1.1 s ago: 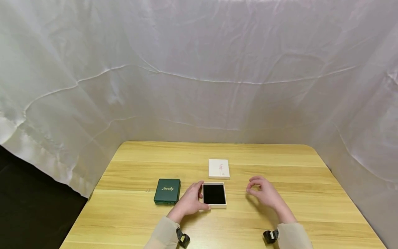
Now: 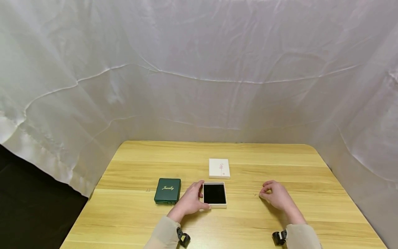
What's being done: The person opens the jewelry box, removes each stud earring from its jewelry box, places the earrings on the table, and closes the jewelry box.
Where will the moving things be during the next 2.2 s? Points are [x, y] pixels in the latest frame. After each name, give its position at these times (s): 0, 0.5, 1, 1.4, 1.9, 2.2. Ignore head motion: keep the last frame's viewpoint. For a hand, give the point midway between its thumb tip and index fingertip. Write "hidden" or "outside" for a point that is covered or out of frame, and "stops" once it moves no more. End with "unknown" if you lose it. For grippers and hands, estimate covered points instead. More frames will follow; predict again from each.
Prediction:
right hand: [261, 195] [260, 195] [260, 194] [263, 189] [251, 182] [239, 176]

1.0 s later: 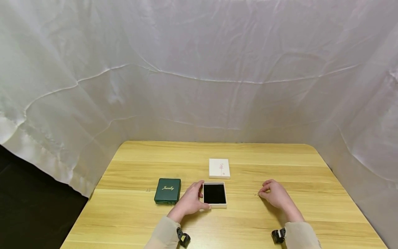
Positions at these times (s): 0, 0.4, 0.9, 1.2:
right hand: [260, 194] [263, 189] [251, 182] [239, 176]

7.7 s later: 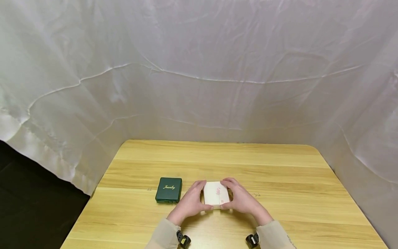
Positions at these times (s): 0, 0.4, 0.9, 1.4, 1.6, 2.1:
white jewelry box lid with pink print: [216, 193] [216, 194] [216, 194] [218, 194] [222, 194] [233, 192]
white jewelry box base with black insert: [216, 207] [216, 207] [216, 208] [218, 208] [221, 207] [232, 206]
left hand: [211, 193] [211, 194] [210, 195] [212, 196] [216, 195] [226, 194]
right hand: [222, 194] [221, 195] [220, 195] [222, 195] [226, 194] [237, 193]

